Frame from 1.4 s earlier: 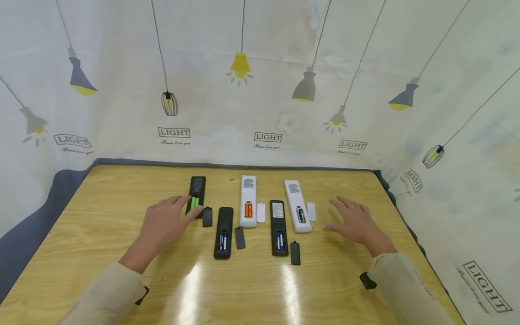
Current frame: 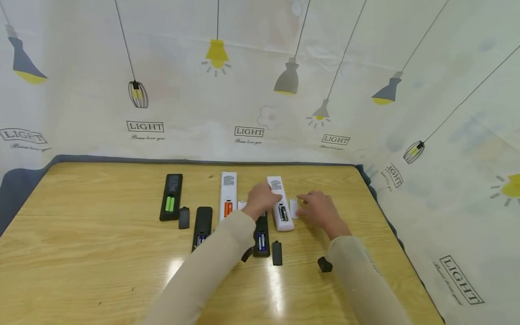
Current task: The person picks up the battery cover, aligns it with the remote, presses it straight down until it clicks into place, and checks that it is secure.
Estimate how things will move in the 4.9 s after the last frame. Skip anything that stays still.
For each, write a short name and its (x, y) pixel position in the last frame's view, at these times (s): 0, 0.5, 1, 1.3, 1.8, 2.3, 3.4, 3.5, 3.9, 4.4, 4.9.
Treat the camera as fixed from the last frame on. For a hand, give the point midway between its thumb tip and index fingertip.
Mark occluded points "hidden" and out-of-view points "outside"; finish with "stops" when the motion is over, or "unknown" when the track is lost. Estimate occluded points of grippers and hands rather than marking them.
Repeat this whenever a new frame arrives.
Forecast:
white remote with dark batteries: (279, 203) (280, 204) (282, 203) (286, 203) (291, 199) (291, 204) stops
white battery cover: (293, 209) (293, 209) (297, 211) (301, 211) (312, 207) (302, 218) (296, 223) stops
left hand: (276, 194) (281, 196) (279, 192) (282, 192) (289, 188) (289, 193) stops
right hand: (296, 203) (292, 203) (297, 202) (302, 201) (312, 197) (301, 208) (296, 212) (296, 213) (297, 211) stops

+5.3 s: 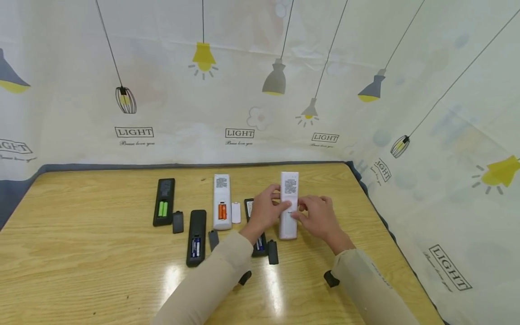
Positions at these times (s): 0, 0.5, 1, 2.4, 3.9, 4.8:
white remote with dark batteries: (289, 205) (290, 206) (292, 206) (300, 213) (299, 223) (299, 223)
white battery cover: (288, 223) (289, 224) (291, 224) (304, 230) (305, 236) hidden
left hand: (287, 193) (288, 193) (289, 193) (296, 201) (275, 194) (255, 204)
right hand: (293, 209) (294, 209) (293, 209) (321, 208) (303, 209) (275, 222)

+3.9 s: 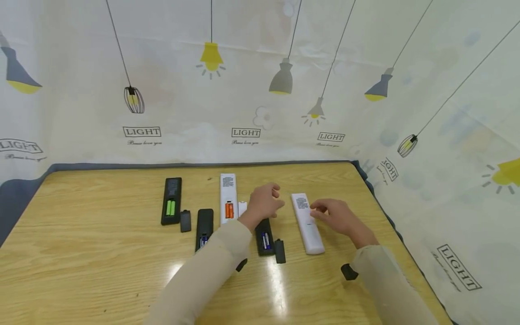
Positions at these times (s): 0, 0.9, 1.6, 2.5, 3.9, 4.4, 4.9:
black battery cover: (279, 251) (279, 251) (279, 251) (282, 250) (271, 234) (262, 234) (261, 238)
left hand: (282, 194) (261, 203) (262, 208) (266, 200) (261, 193) stops
right hand: (309, 208) (282, 221) (280, 233) (281, 240) (271, 223) (263, 223) (263, 229)

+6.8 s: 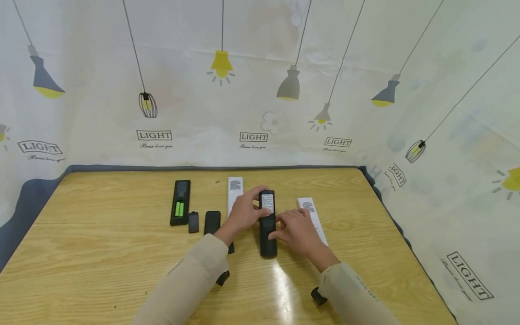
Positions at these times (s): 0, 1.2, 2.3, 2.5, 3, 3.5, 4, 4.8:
black remote with white label: (268, 223) (270, 227) (290, 229) (289, 230) (286, 230) (276, 212) stops
black battery cover: (268, 242) (268, 243) (291, 245) stops
left hand: (270, 197) (269, 197) (282, 203) (282, 204) (282, 207) (281, 206) (249, 187) (232, 186)
right hand: (272, 226) (272, 227) (301, 219) (300, 219) (298, 218) (297, 214) (275, 213) (251, 208)

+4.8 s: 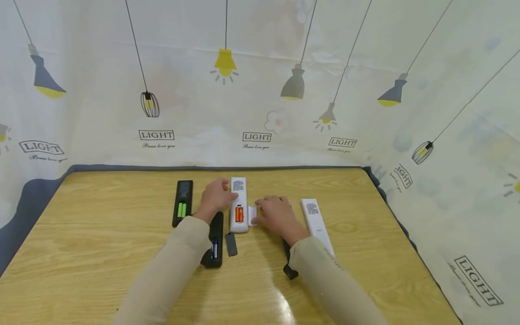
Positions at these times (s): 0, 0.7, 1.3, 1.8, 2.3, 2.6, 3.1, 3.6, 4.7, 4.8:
white remote with orange batteries: (239, 204) (239, 204) (239, 204) (244, 198) (250, 202) (254, 209) stops
white battery cover: (252, 216) (252, 216) (253, 215) (261, 211) (271, 215) (275, 222) (277, 225) (261, 225) (258, 228) (257, 228)
left hand: (235, 187) (239, 191) (240, 191) (243, 184) (248, 186) (252, 190) stops
right hand: (255, 209) (252, 211) (254, 208) (262, 201) (272, 204) (276, 211) (277, 213) (261, 213) (257, 218) (257, 218)

